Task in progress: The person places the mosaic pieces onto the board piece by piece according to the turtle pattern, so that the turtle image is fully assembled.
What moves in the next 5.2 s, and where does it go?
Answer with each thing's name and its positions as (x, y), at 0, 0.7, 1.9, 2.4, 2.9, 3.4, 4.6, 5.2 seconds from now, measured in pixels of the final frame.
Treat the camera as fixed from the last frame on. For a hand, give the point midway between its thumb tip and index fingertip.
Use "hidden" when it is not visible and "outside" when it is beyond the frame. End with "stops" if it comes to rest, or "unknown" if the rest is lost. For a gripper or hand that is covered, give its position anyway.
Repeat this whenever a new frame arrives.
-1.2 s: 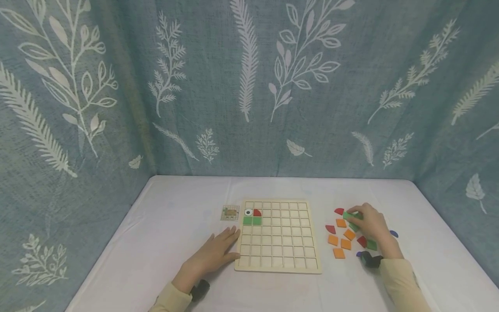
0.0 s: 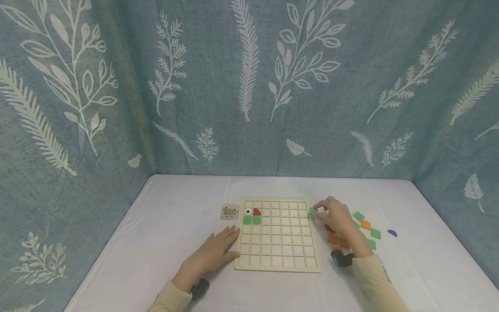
green square tile: (313, 211) (290, 213) (257, 224) stops
right hand: (301, 210) (279, 211) (247, 222) (245, 225) (245, 226) (257, 223) (298, 219) (315, 222)

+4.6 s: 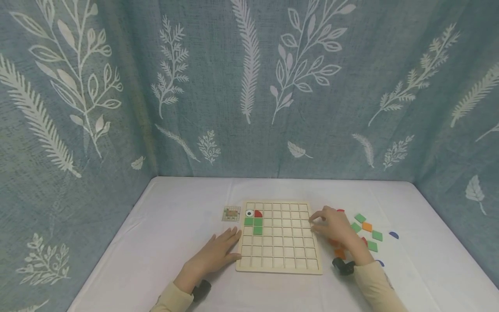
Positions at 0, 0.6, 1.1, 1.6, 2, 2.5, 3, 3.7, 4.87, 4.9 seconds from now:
red quarter-circle tile: (331, 230) (331, 230) (331, 229) (327, 228) (314, 225) (296, 227) (281, 230) (263, 235) (257, 239) (257, 239)
right hand: (300, 222) (317, 225) (321, 228) (317, 225) (305, 224) (286, 226) (271, 229) (255, 234) (249, 237) (249, 237)

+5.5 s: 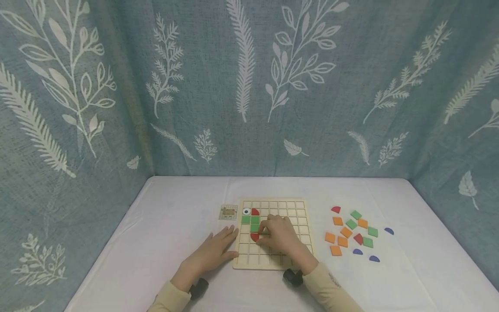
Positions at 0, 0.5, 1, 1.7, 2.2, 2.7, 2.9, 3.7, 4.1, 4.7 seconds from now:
red quarter-circle tile: (336, 209) (336, 209) (336, 209) (336, 209) (336, 209) (336, 209) (334, 210) (308, 210) (295, 210) (278, 214)
right hand: (247, 235) (253, 233) (272, 223) (306, 210) (321, 208) (327, 209) (325, 209) (298, 207) (286, 207) (269, 211)

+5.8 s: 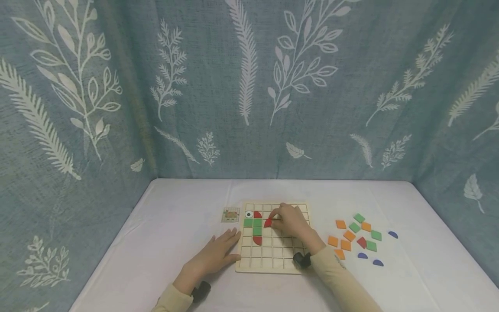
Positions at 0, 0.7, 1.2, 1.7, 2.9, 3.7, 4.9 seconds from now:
right hand: (259, 219) (260, 220) (260, 220) (262, 220) (291, 221) (312, 230) (321, 236)

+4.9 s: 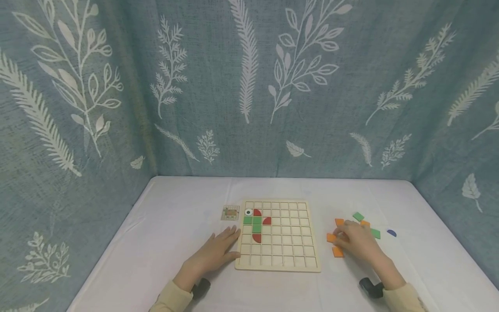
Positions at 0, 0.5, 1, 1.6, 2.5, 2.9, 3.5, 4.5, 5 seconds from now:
orange square tile: (331, 238) (319, 232) (295, 226) (274, 227) (266, 229) stops
right hand: (320, 234) (310, 229) (286, 225) (266, 225) (257, 227) (257, 229) (267, 227) (301, 233) (316, 241)

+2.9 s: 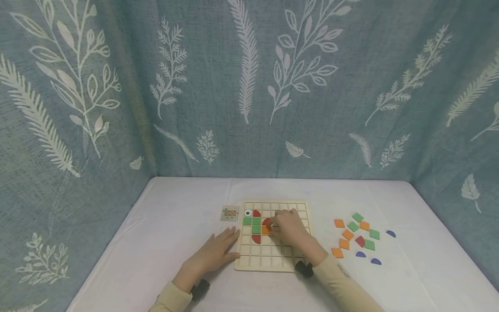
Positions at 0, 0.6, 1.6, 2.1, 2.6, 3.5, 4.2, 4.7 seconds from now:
orange square tile: (338, 253) (338, 253) hidden hidden (336, 253) (334, 252) (309, 245) (287, 240)
right hand: (257, 229) (266, 228) (301, 234) (316, 241) (321, 246) (323, 250) (299, 242) (278, 238)

